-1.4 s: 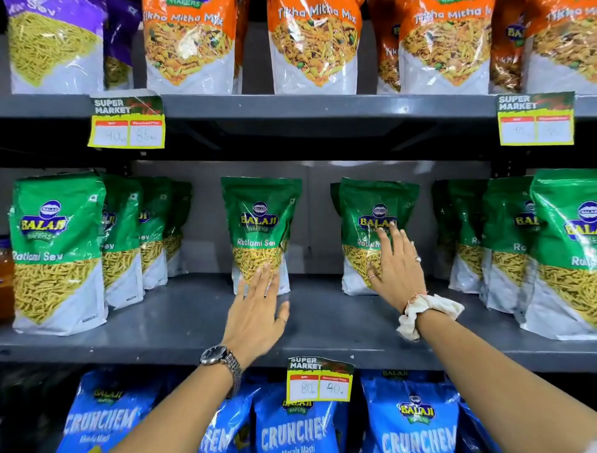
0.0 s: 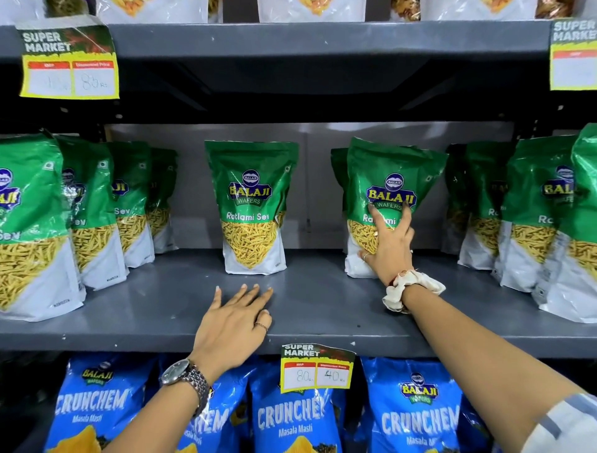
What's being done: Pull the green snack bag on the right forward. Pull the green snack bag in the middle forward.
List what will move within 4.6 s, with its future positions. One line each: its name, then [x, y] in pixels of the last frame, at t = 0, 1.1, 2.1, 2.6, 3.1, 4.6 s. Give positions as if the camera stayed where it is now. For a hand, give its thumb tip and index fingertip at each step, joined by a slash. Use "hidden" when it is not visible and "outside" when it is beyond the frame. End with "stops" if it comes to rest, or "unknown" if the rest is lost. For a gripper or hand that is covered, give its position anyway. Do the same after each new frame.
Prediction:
green Balaji Ratlami Sev bag: [388, 209] [430, 224] stops
green Balaji Ratlami Sev bag: [252, 207] [252, 207] [252, 207] [252, 207] [252, 205] [211, 230]
left hand: [265, 313]/[272, 283] [265, 310]/[274, 290] [202, 302]/[212, 287] [142, 300]/[157, 286] stops
right hand: [363, 252]/[370, 206] [393, 282]/[408, 219] [331, 267]/[353, 218] [236, 253]/[251, 213] [221, 250]/[254, 206] [173, 302]/[200, 225]

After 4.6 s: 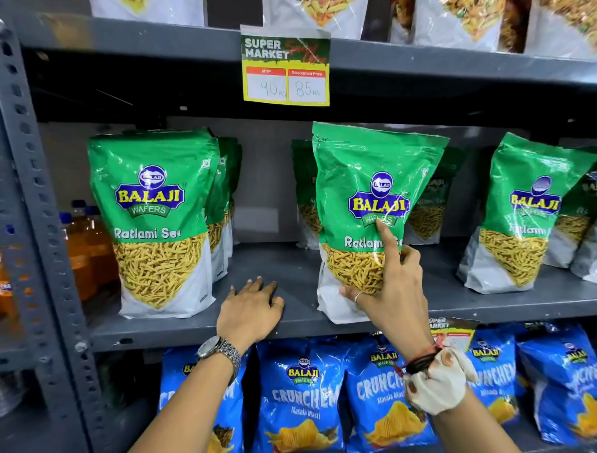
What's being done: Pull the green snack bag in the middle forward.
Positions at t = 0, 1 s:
right hand: [343, 289]/[379, 219] [323, 300]/[369, 256]

